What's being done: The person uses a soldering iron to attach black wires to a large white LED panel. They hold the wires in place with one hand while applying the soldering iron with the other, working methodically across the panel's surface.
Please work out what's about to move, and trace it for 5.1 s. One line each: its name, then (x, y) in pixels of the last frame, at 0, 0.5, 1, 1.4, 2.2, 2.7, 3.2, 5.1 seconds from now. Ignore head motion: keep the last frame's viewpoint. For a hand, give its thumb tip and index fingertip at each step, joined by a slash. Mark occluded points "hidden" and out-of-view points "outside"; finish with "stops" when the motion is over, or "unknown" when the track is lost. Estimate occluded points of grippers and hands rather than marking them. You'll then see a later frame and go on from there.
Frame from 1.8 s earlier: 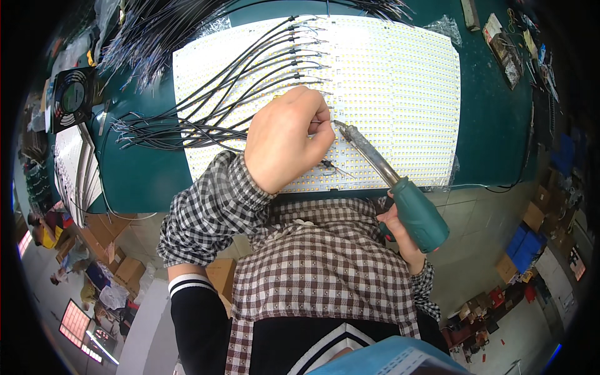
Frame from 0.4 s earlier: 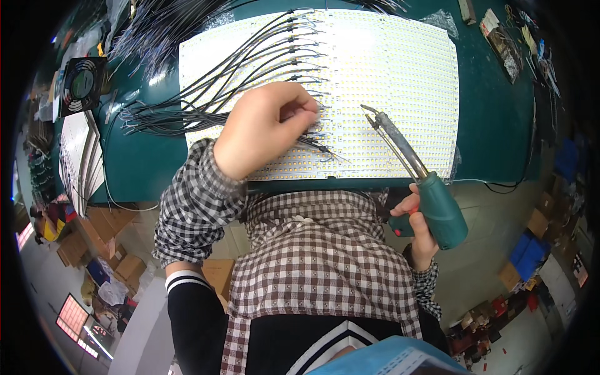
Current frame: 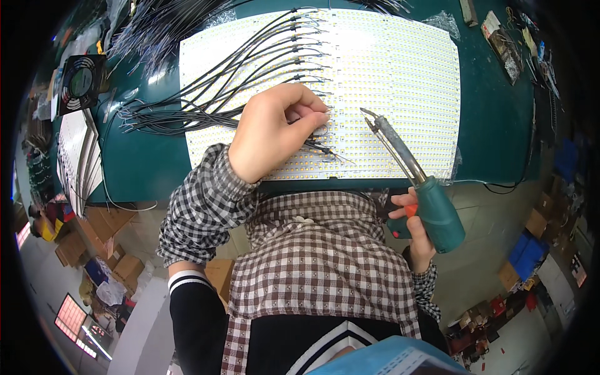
green soldering gun: (427, 191) (420, 198) (408, 197) (406, 197) (419, 192) stops
left hand: (320, 120)/(317, 112) (325, 121)/(321, 117) (326, 124)/(322, 120) (326, 124)/(322, 120) (313, 155)/(307, 147) (318, 126)/(317, 122) (322, 125)/(315, 124) (310, 154)/(310, 147)
right hand: (409, 217)/(408, 182) (401, 224)/(405, 191) (378, 224)/(389, 203) (378, 225)/(390, 203) (400, 216)/(403, 186) (405, 221)/(405, 186) (390, 222)/(404, 189) (401, 221)/(403, 187)

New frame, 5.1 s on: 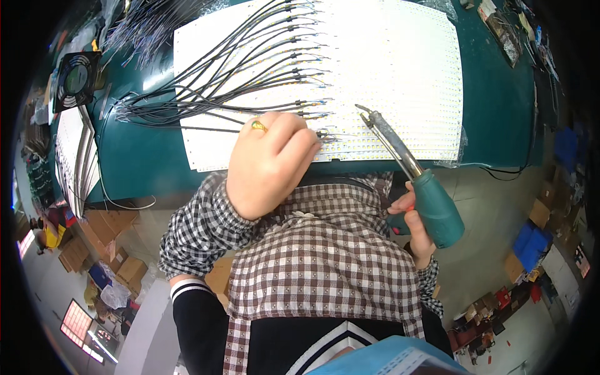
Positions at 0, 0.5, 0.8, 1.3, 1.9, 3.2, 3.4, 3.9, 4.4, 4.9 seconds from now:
green soldering gun: (425, 185) (431, 182) (433, 182) (430, 181) (427, 186) (410, 190) (408, 189) (414, 188) (424, 184) (434, 186)
left hand: (310, 147)/(310, 140) (308, 123)/(310, 116) (308, 148)/(313, 139) (312, 129)/(316, 120) (320, 122)/(316, 119) (323, 122)/(319, 119) (321, 122)/(318, 118) (322, 122)/(319, 118) (318, 151)/(319, 137) (321, 131)/(317, 127)
right hand: (404, 213)/(406, 179) (410, 212)/(410, 176) (413, 210)/(412, 175) (411, 210)/(410, 176) (408, 215)/(407, 178) (382, 218)/(396, 187) (382, 219)/(395, 188) (391, 216)/(398, 186) (406, 216)/(404, 181) (416, 213)/(415, 177)

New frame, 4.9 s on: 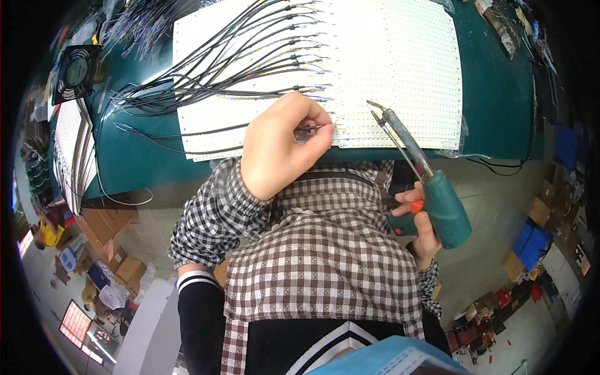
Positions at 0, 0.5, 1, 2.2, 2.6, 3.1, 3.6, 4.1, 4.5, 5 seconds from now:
green soldering gun: (435, 186) (425, 191) (414, 199) (425, 197) (507, 127) (495, 114) (482, 117) (483, 111) (503, 103) (492, 91)
white LED panel with soldered wires: (322, 67) (322, 67) (322, 67) (322, 67) (322, 67) (305, 81) (287, 96) (267, 93) (117, 192) (38, 208)
left hand: (323, 129)/(319, 125) (322, 129)/(319, 125) (322, 129)/(320, 125) (325, 128)/(323, 124) (243, 141)/(245, 127) (202, 154)/(176, 147) (176, 170)/(177, 158) (197, 177)/(185, 147) (103, 287)/(94, 269) (60, 299)/(58, 297)
right hand: (417, 213)/(416, 177) (407, 221)/(405, 183) (387, 225)/(396, 202) (407, 223)/(405, 190) (511, 144)/(487, 117) (500, 126)/(479, 106) (484, 129)/(463, 108) (485, 122)/(464, 102) (502, 113)/(481, 88) (492, 98)/(473, 79)

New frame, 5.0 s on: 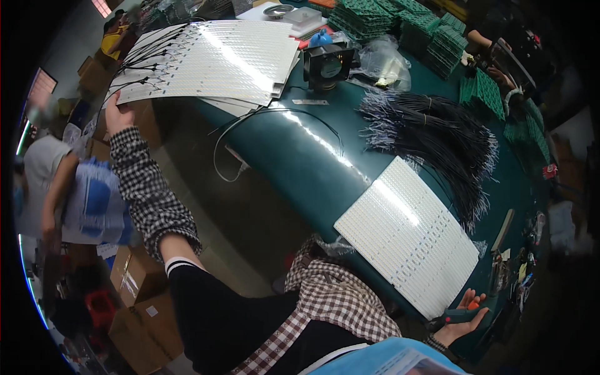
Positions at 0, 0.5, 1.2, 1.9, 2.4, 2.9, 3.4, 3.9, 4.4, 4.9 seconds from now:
green soldering gun: (487, 305) (482, 299) (487, 310) (493, 320) (497, 320) (497, 327) (495, 328) (503, 319) (516, 314) (499, 317)
white LED panel with soldered wires: (202, 58) (220, 78) (249, 91) stops
white LED panel: (410, 234) (410, 234) (419, 251) (437, 253) stops
small bunch of black wires: hidden hidden hidden (469, 162) (486, 159) (514, 167) (440, 249) stops
left hand: (116, 93)/(117, 90) (139, 90)/(137, 87) (379, 236)/(384, 199) (461, 172)/(468, 167) (479, 167)/(482, 162) (499, 169)/(496, 166) (434, 256)/(442, 250) (431, 257)/(437, 252) (434, 225)/(440, 219) (442, 228)/(444, 224)
right hand: (485, 308)/(481, 294) (482, 300)/(478, 289) (485, 312)/(481, 299) (487, 329)/(486, 313) (491, 329)/(489, 314) (491, 336)/(491, 319) (487, 339)/(489, 321) (494, 331)/(495, 312) (506, 329)/(505, 308) (490, 329)/(488, 312)

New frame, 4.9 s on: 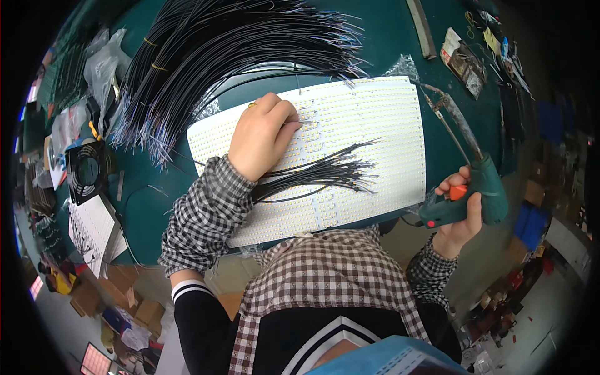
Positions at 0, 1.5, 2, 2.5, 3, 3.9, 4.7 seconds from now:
green soldering gun: (483, 169) (429, 157) (411, 164) (403, 172) (402, 172) (429, 163) hidden
left hand: (295, 123)/(290, 118) (304, 110)/(298, 109) (300, 118)/(293, 116) (301, 120)/(295, 117) (300, 121)/(296, 118) (301, 123)/(296, 120) (306, 119)/(306, 115)
right hand: (477, 197)/(461, 165) (420, 186)/(413, 158) (402, 193)/(396, 166) (383, 204)/(391, 177) (382, 207)/(391, 179) (421, 192)/(411, 168) (402, 115)/(378, 101)

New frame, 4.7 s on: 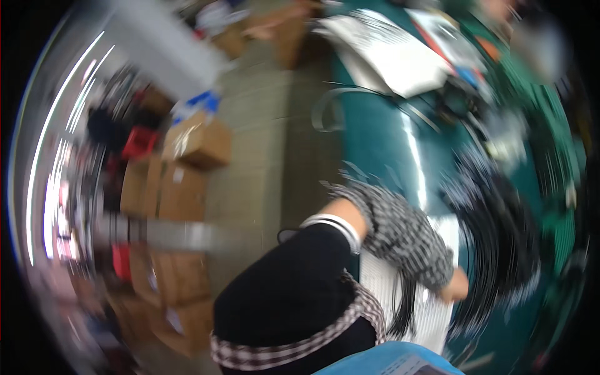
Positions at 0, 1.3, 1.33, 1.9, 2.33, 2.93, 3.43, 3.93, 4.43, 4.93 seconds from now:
green soldering gun: hidden hidden hidden outside (407, 369) (406, 368) (407, 364) (396, 361) stops
right hand: (451, 354)/(452, 340) (450, 367)/(456, 349) (447, 369)/(453, 353) outside/(404, 373) (396, 370)/(401, 359) (394, 370)/(399, 358) (397, 364)/(401, 354) (386, 355)/(389, 350) (377, 350)/(387, 350) (378, 349)/(387, 350)

